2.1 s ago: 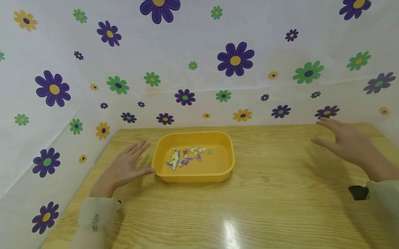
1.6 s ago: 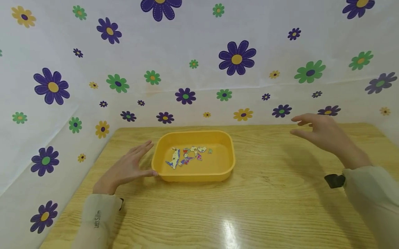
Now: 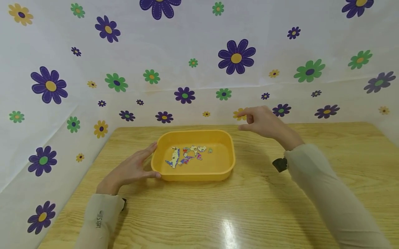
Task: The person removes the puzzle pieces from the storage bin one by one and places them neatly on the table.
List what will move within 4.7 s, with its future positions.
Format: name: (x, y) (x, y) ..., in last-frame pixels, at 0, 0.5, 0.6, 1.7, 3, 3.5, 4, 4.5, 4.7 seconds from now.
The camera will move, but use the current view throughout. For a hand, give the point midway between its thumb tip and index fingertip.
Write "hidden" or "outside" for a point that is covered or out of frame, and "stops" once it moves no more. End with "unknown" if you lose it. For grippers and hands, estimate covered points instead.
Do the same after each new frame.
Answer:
tiny green puzzle piece: (210, 150) (210, 150) (210, 150) (210, 150) hidden hidden hidden hidden (198, 144)
right hand: (237, 123) (226, 128) (224, 129) (209, 134) (209, 145) (210, 147) (214, 148) (208, 145) (200, 142)

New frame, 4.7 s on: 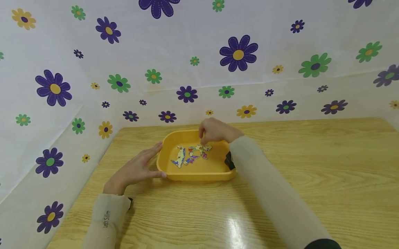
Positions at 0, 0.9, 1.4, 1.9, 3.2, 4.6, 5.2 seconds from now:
tiny green puzzle piece: (201, 143) (223, 123) (248, 124) (262, 132) (261, 135) stops
right hand: (203, 141) (224, 123) (247, 126) (262, 135) (247, 123) (195, 126) (196, 146)

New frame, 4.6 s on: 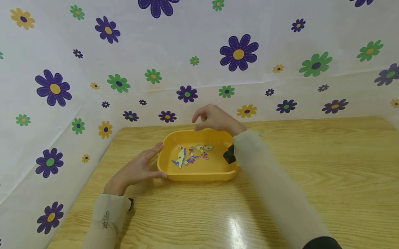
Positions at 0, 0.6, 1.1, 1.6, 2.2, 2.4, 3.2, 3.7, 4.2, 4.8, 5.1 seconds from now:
purple and blue puzzle piece: (191, 160) (191, 160) (191, 160) (191, 160) (191, 160) (191, 160) (188, 163) (190, 149) (192, 140) (207, 131) (215, 129)
right hand: (195, 126) (196, 145) (198, 155) (199, 158) (199, 157) (198, 158) (194, 161) (193, 149) (196, 141) (211, 132) (220, 130)

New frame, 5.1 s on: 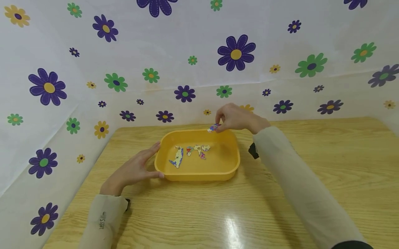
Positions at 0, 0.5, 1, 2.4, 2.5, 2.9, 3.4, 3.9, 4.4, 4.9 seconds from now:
purple and blue puzzle piece: (213, 128) (232, 126) (246, 125) (269, 131) stops
right hand: (218, 129) (235, 128) (247, 128) (273, 132) (273, 133) (271, 135) (271, 131) (260, 123) (245, 120) (230, 120)

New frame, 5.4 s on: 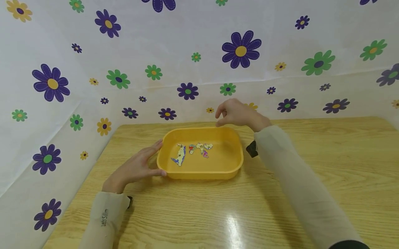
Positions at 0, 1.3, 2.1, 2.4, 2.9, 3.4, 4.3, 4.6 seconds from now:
small pink puzzle piece: (205, 154) (205, 154) (205, 154) (205, 154) (204, 153) (204, 152) (201, 145) (201, 140)
right hand: (217, 123) (202, 138) (208, 151) (208, 153) (207, 154) (207, 154) (203, 144) (202, 141)

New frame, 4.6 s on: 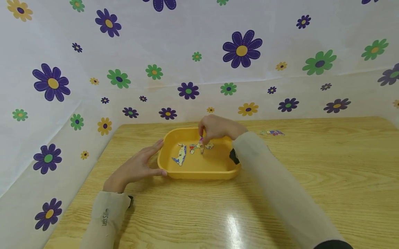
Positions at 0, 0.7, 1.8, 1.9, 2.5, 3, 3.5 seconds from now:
small pink puzzle piece: (201, 140) (214, 131) (241, 126) (244, 125) (264, 125) (281, 128) (289, 130)
right hand: (203, 140) (215, 133) (240, 127) (243, 127) (263, 127) (279, 130) (287, 133)

